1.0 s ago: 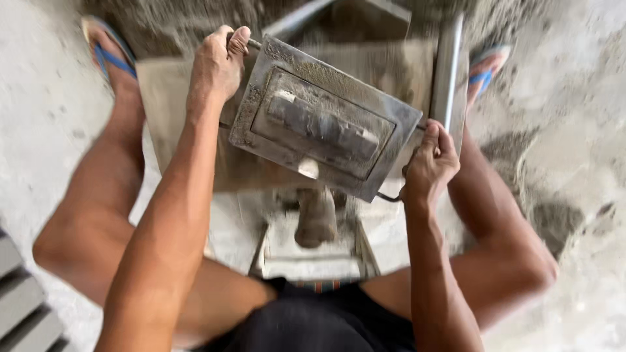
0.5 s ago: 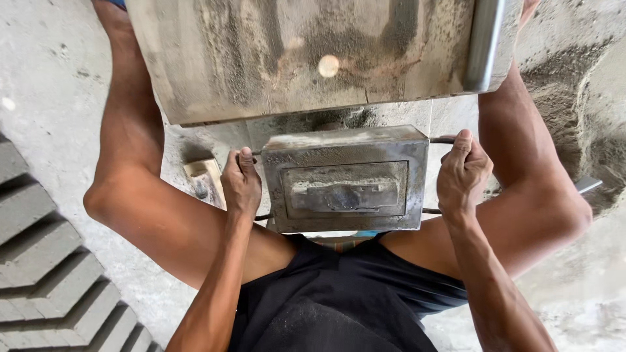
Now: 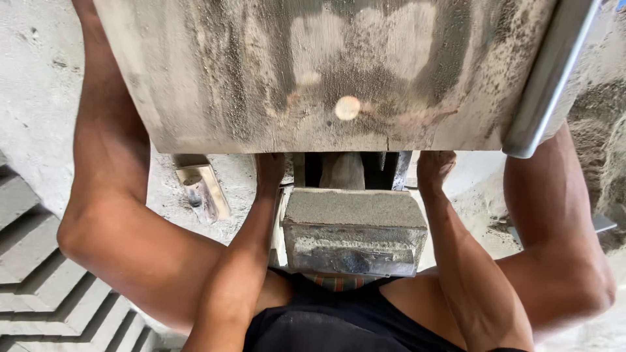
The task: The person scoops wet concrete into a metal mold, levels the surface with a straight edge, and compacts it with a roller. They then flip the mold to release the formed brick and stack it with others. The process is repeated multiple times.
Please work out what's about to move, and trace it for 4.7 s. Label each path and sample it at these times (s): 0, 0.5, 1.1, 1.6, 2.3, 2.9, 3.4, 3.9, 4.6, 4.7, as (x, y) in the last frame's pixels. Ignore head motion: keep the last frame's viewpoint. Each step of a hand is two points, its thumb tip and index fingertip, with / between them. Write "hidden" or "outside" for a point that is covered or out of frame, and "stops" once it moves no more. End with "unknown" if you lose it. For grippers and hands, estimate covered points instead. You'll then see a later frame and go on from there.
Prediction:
metal brick mold with handles: (350, 172) (344, 161) (344, 161) (344, 161) (344, 161) (344, 161) (344, 161) hidden hidden hidden
metal insert plate with raised center: (352, 258) (329, 260) (364, 250) (364, 252) (149, 67) (131, 91) (131, 91) (131, 91) hidden hidden
fresh concrete brick: (354, 220) (354, 220) (354, 220) (354, 220) (354, 220) (347, 218) (291, 227) hidden hidden hidden
left hand: (274, 142)/(280, 148) (260, 269)/(272, 227) (371, 289)/(374, 248) (371, 290)/(366, 247) (184, 62)/(122, 65) (254, 190)/(271, 170) (124, 189)/(212, 165) unknown
right hand: (430, 159)/(424, 169) (294, 245)/(293, 227) (495, 283)/(480, 251) (483, 313)/(473, 279) (228, 137)/(186, 103) (438, 193)/(417, 183) (423, 148)/(395, 150) unknown

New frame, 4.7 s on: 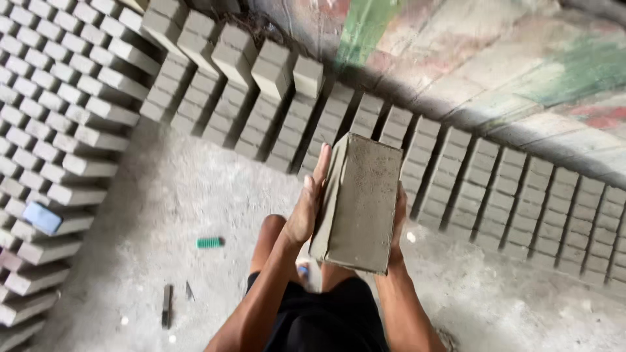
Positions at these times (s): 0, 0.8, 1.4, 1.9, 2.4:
fresh concrete brick: (358, 203) (296, 102) (303, 92) (304, 92) (306, 79)
dark rectangular wooden board: hidden (289, 134) (301, 115) (302, 119) (293, 155)
left hand: (311, 184)/(331, 154) (282, 105)/(288, 102) (300, 86)/(300, 93) (290, 90)/(290, 95) (279, 141)/(287, 135)
right hand: (415, 230)/(429, 183) (313, 117)/(315, 113) (321, 103)/(321, 100) (322, 114)/(320, 110) (321, 156)/(317, 153)

